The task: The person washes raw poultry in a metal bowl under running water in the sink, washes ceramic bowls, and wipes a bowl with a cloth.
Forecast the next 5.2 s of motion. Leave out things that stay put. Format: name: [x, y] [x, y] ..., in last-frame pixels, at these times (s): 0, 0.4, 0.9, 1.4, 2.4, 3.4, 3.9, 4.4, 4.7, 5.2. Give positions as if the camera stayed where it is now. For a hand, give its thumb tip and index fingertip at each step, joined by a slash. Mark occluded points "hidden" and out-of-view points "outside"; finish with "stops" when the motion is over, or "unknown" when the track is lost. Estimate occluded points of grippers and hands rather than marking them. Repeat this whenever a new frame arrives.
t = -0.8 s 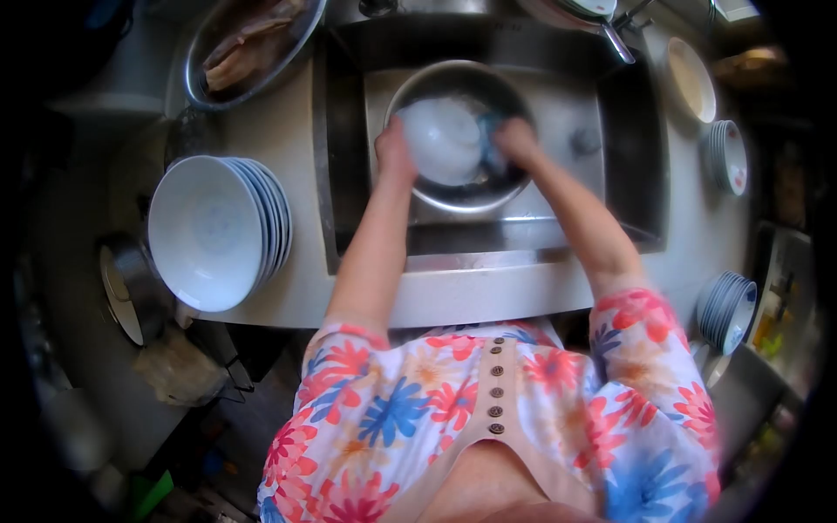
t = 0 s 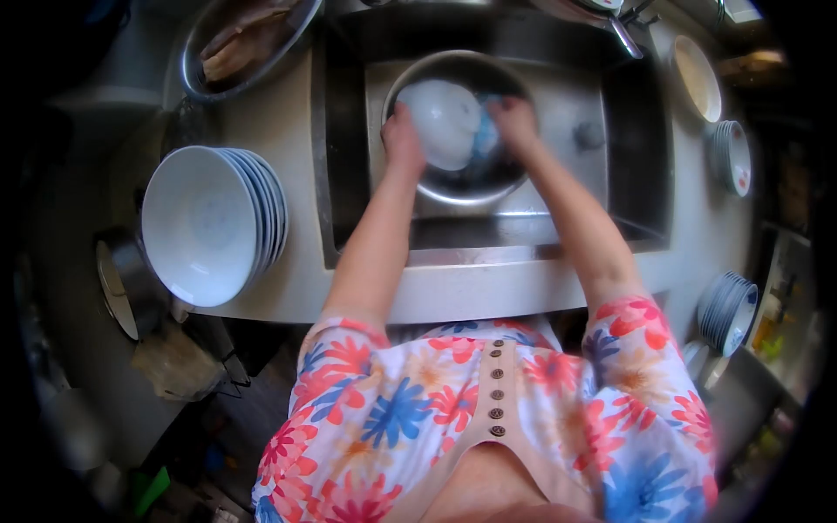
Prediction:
white ceramic bowl: [441, 124] [456, 139] [443, 122] [457, 107] [476, 80] [615, 181] [532, 131] [581, 164] [579, 170] [593, 178]
blue and white dishcloth: [485, 131] [422, 89] [488, 122] hidden hidden [471, 150] stops
left hand: [396, 103]/[415, 106] [408, 96]/[429, 98] [403, 92]/[423, 101] [498, 134]/[491, 135] [525, 102]/[553, 89] [547, 130]/[583, 78] [478, 130]/[466, 75] [554, 172]/[565, 134] [546, 184]/[564, 143] [574, 185]/[586, 148]
right hand: [490, 107]/[495, 104] [421, 90]/[428, 87] [482, 96]/[485, 100] [475, 107]/[490, 105] [591, 138]/[596, 57] [640, 197]/[692, 142] [786, 224]/[785, 220] [814, 221]/[811, 221] [812, 243]/[810, 242] [808, 191]/[806, 187]

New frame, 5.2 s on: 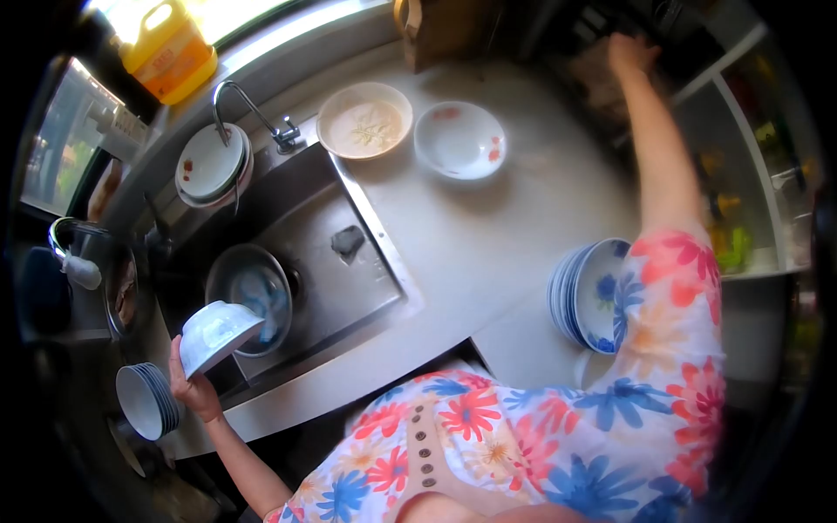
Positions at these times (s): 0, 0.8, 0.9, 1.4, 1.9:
white ceramic bowl: [217, 336] [215, 292] [225, 282] [221, 388] [198, 370]
beige drying cloth: [602, 81] [202, 324] [201, 346] [170, 338] [181, 359]
left hand: [186, 355]/[177, 338] [229, 327]/[234, 315] [237, 319]/[247, 305] [211, 380]/[224, 354] [210, 369]/[219, 345]
right hand: [619, 46]/[616, 44] [366, 181]/[352, 179] [264, 332]/[262, 322] [174, 336]/[177, 335] [192, 395]/[189, 369]

